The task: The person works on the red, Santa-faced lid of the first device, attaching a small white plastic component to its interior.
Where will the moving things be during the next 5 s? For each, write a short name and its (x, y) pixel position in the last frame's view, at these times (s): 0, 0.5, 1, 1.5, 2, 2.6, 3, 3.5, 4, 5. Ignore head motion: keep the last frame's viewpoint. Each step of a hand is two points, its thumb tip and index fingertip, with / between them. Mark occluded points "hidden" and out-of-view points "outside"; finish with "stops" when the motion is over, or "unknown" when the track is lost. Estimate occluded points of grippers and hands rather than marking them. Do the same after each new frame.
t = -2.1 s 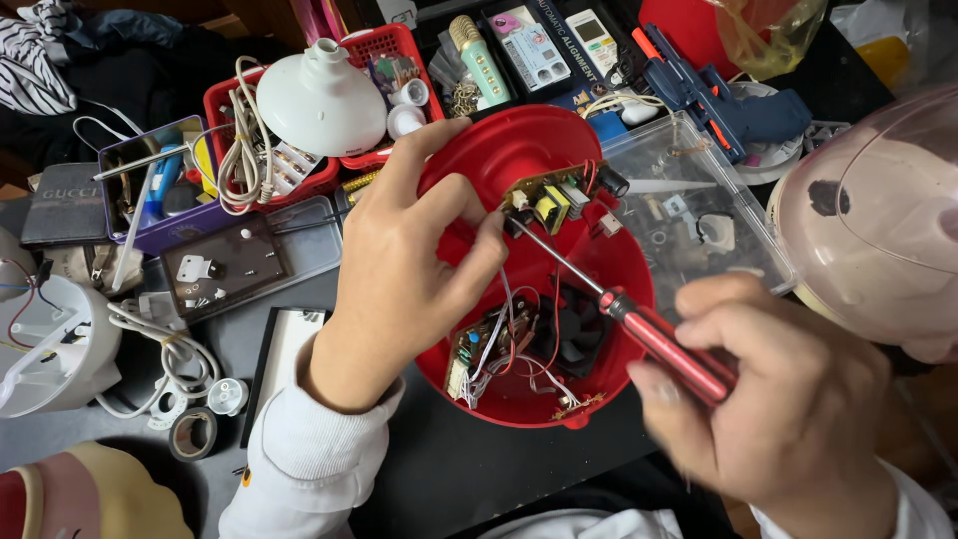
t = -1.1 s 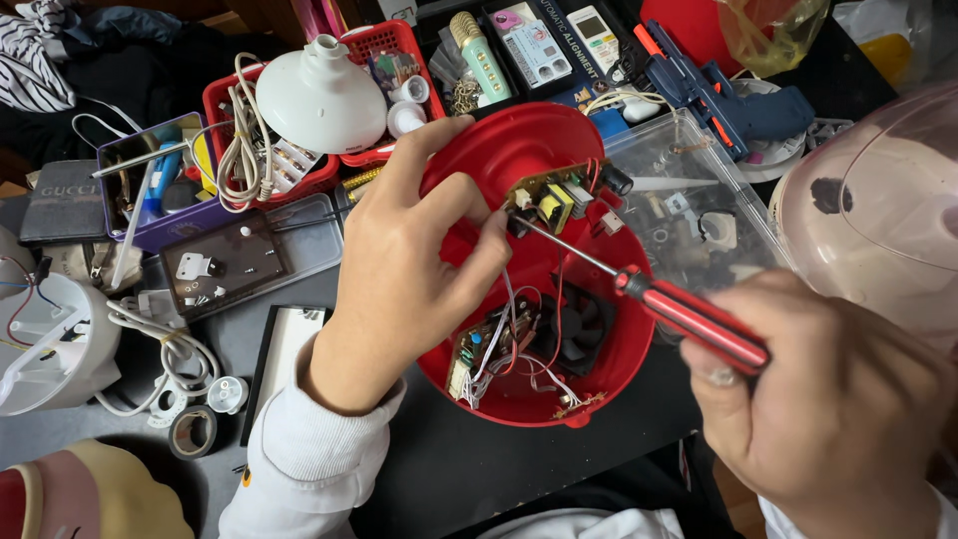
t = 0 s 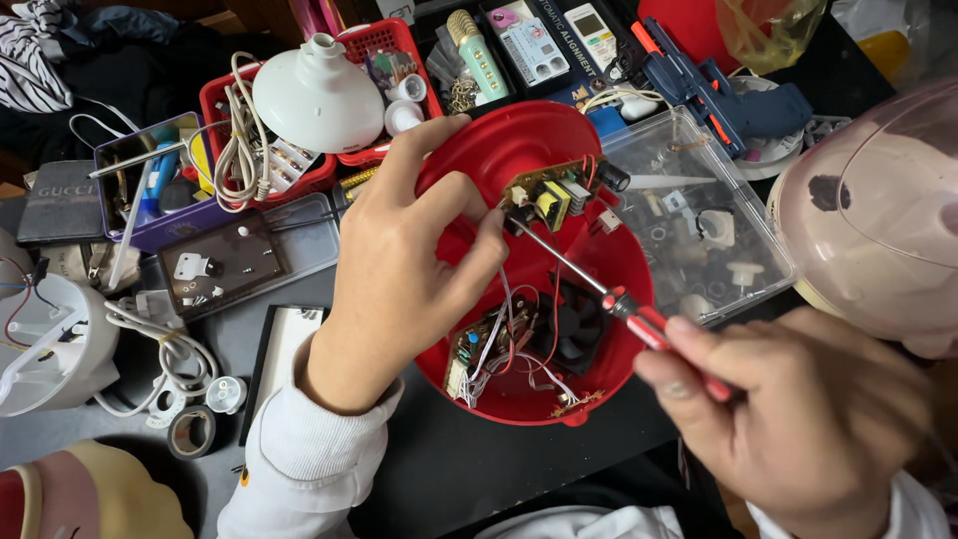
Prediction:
red and black screwdriver: (624, 307) (619, 308) (638, 294) (637, 297) (634, 300) (633, 301) (641, 285) (623, 310) (627, 308) (632, 299)
right hand: (644, 353)/(688, 315) (663, 368)/(652, 342) (677, 333)/(703, 275) (675, 343)/(698, 300) (680, 342)/(698, 326) (675, 383)/(699, 326) (683, 328)/(740, 290) (663, 369)/(711, 364) (678, 352)/(730, 377) (677, 344)/(713, 303)

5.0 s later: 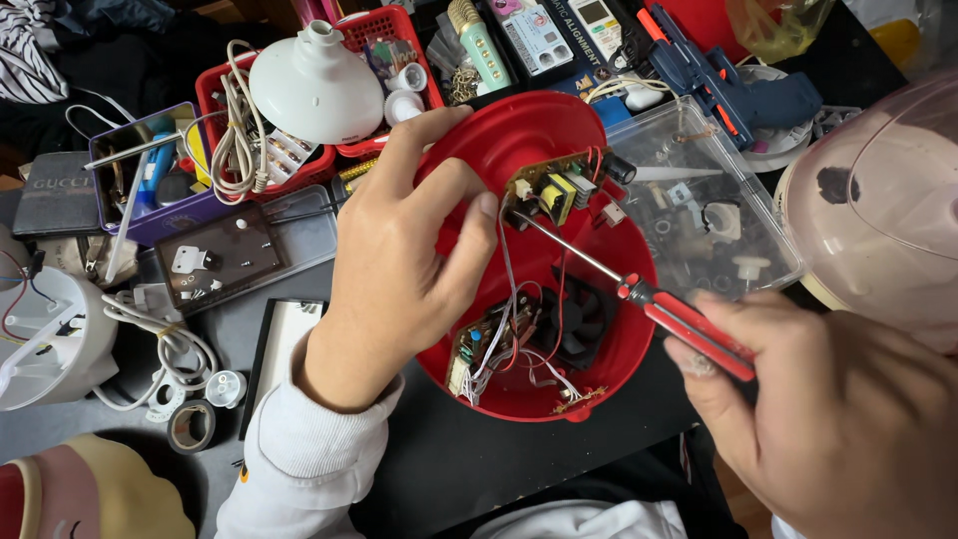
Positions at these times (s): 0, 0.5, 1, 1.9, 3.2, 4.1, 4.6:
red and black screwdriver: (639, 292) (638, 311) (667, 316) (726, 324) (681, 401) (653, 456) (648, 477)
round red molded plastic lid: (512, 165) (514, 173) (509, 212) (536, 282) (542, 321) (549, 333) (542, 341)
left hand: (479, 200)/(476, 207) (483, 200)/(481, 203) (457, 186)/(468, 166) (566, 333)/(598, 309) (552, 404)/(546, 409) (530, 473)/(539, 431) (505, 494)/(524, 414)
right hand: (685, 338)/(723, 296) (682, 368)/(714, 319) unknown

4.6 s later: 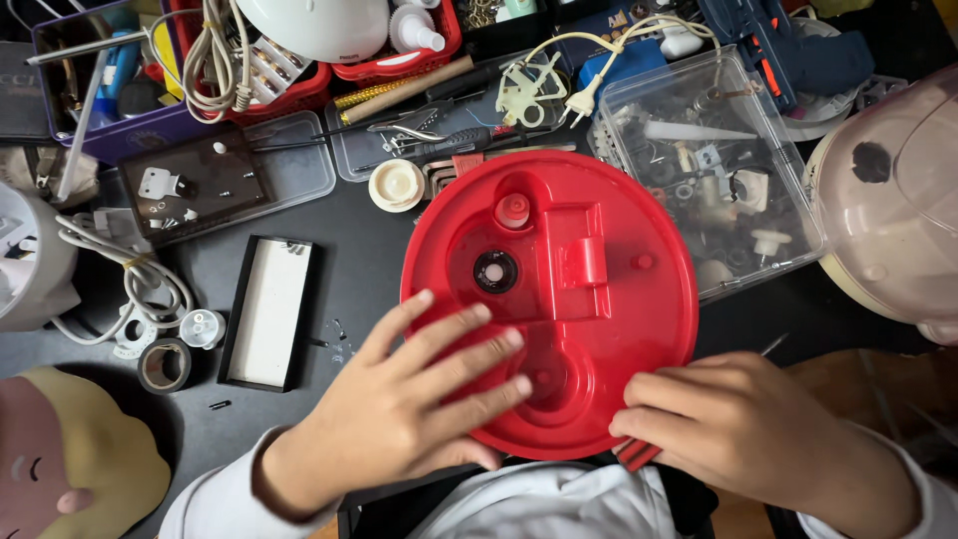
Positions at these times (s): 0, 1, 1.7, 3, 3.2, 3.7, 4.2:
red and black screwdriver: (644, 448) (743, 321) (808, 359) (774, 206) (774, 174) (744, 168) (726, 174)
round red molded plastic lid: (549, 304) (556, 299) (578, 288) (580, 282) (597, 279) (584, 278) (591, 268)
red bowl-shaped base with fan: hidden hidden (409, 410) (347, 368) stops
left hand: (501, 459)/(526, 379) (420, 362)/(391, 257) (412, 286)/(413, 190) (451, 377)/(419, 230) (434, 371)/(427, 232) (417, 324)/(439, 245) (444, 354)/(423, 244)
right hand: (637, 423)/(631, 426) (696, 303)/(709, 245) (728, 331)/(779, 231) (712, 189)/(711, 139) (708, 174)/(703, 130) (674, 178)/(664, 131) (645, 179)/(634, 149)

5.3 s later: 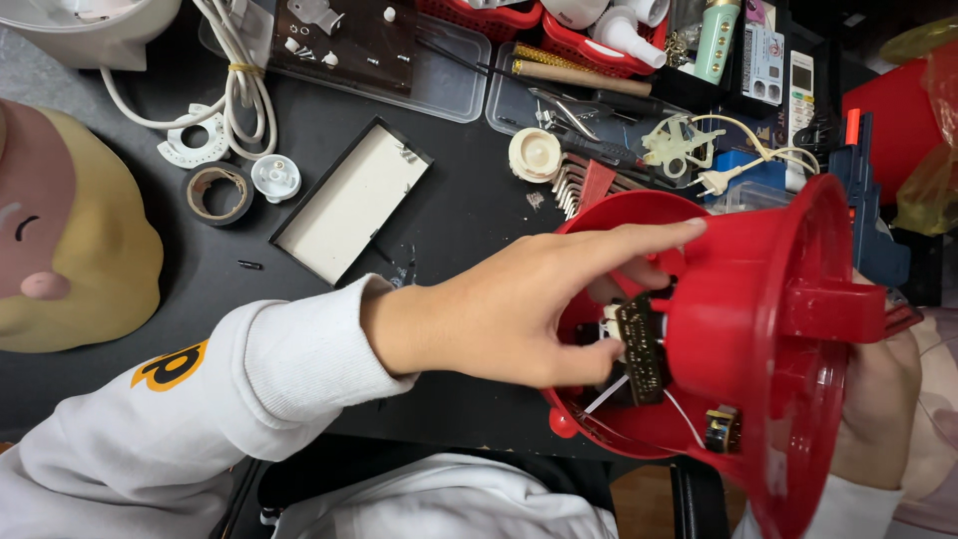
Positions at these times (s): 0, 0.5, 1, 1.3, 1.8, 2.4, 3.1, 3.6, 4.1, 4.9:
red and black screwdriver: (900, 320) (910, 342) (904, 374) (927, 400) (939, 405) (897, 370) (885, 363) (902, 376) stops
round red molded plastic lid: (786, 344) (754, 347) (773, 370) (786, 384) (789, 391) (769, 361) (763, 356) (769, 357) (769, 364) (774, 372)
dark green circuit board with white wires: (639, 349) (596, 348) (606, 324) (613, 326) (622, 322) (617, 308) (614, 309) (616, 305) (615, 309) (615, 318)
left hand: (606, 350)/(695, 230) (605, 318)/(648, 265) (626, 332)/(670, 280) (638, 342)/(670, 286) (635, 338)/(628, 317) (628, 325)/(614, 302) (625, 321)/(610, 299) (625, 315)/(605, 299) (630, 325)/(607, 301) (630, 331)/(603, 307)
right hand: (822, 289)/(821, 259) (861, 304)/(869, 270) (908, 308)/(880, 306) (941, 358)/(908, 336) (955, 368)/(932, 344) (852, 312)/(860, 295) (834, 316)/(846, 299) (864, 325)/(868, 296) (864, 324)/(869, 305) (903, 321)/(880, 312)

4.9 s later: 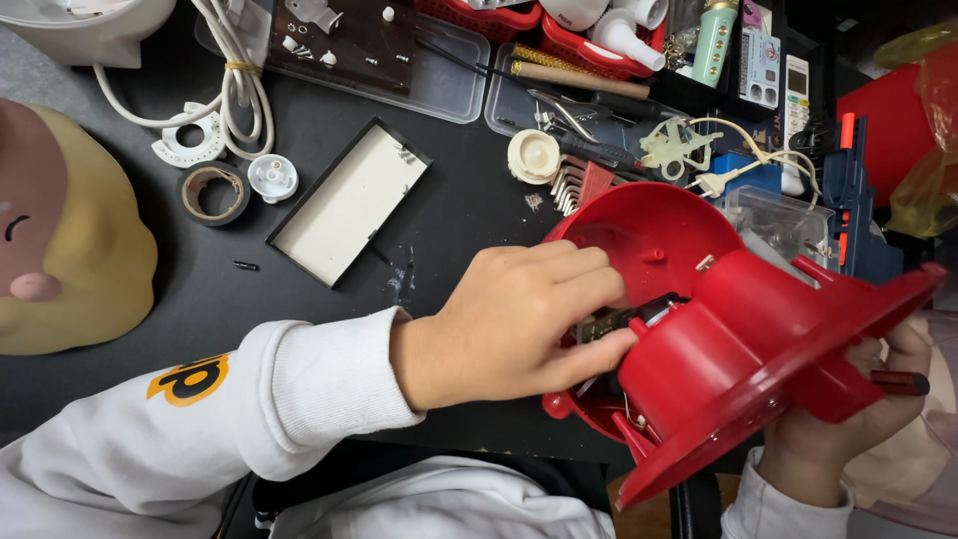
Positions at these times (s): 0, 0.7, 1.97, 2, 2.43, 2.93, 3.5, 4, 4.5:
red and black screwdriver: (895, 383) (900, 372) (901, 382) (906, 385) (928, 381) hidden hidden hidden hidden
round red molded plastic lid: (771, 374) (763, 368) (724, 338) (720, 332) (738, 342) (734, 321) (775, 291) (763, 299) (762, 319)
dark green circuit board with white wires: (617, 320) (614, 328) hidden hidden hidden (600, 345) (635, 329) (631, 356) (629, 382)
left hand: (631, 334)/(604, 310) (631, 339)/(626, 301) (647, 380)/(654, 215) (642, 360)/(646, 202) (623, 266)/(626, 205) (619, 267)/(609, 227) (633, 395)/(654, 164) (648, 392)/(647, 237) (653, 420)/(642, 281)
right hand: (898, 324)/(876, 315) (849, 328)/(853, 307) (840, 357)/(848, 302) (848, 361)/(852, 303) (945, 390)/(888, 309) (851, 328)/(828, 289) (866, 306)/(829, 278) (861, 306)/(818, 266) (785, 315)/(810, 261)

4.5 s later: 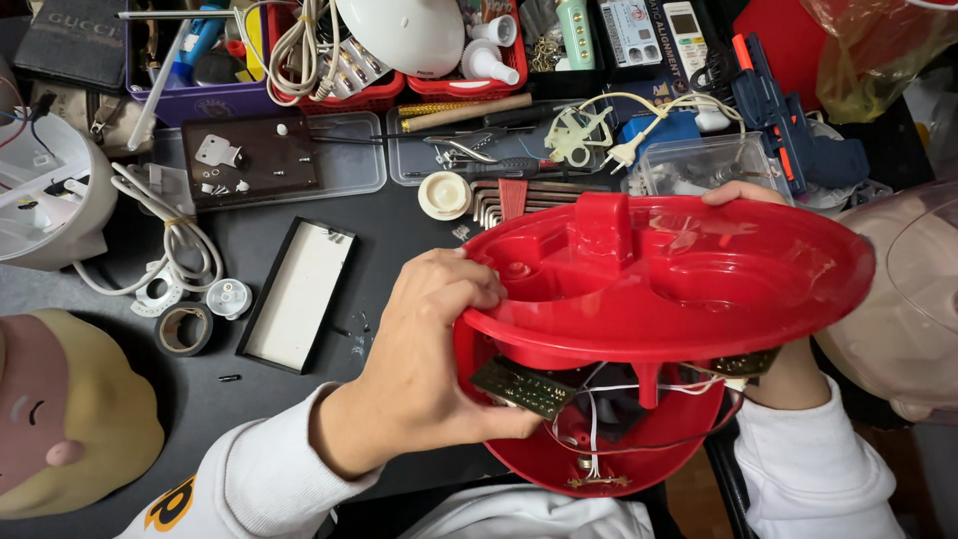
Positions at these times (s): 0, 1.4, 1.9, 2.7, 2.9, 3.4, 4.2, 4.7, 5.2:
red and black screwdriver: hidden hidden hidden hidden hidden (770, 237) (697, 277) (699, 281) (730, 265)
round red molded plastic lid: (659, 281) (679, 296) (677, 297) (677, 299) (682, 302) (615, 327) (590, 343) (591, 343) (607, 336)
dark green circuit board with white wires: (524, 388) (525, 404) (526, 405) (525, 405) (533, 406) hidden hidden hidden hidden
left hand: (550, 417)/(490, 298) (550, 447)/(493, 323) (546, 449)/(492, 325) (551, 444)/(492, 321) (561, 455)/(511, 326) (551, 364)/(549, 371) (523, 452)/(593, 411) (530, 489)/(571, 407) (540, 479)/(563, 424)
right hand: (710, 261)/(724, 198) (717, 271)/(715, 203) (725, 256)/(716, 200) (716, 278)/(713, 206) (719, 232)/(704, 208) (716, 252)/(718, 205) (653, 294)/(638, 244) (658, 285)/(645, 239) (690, 258)/(678, 220)

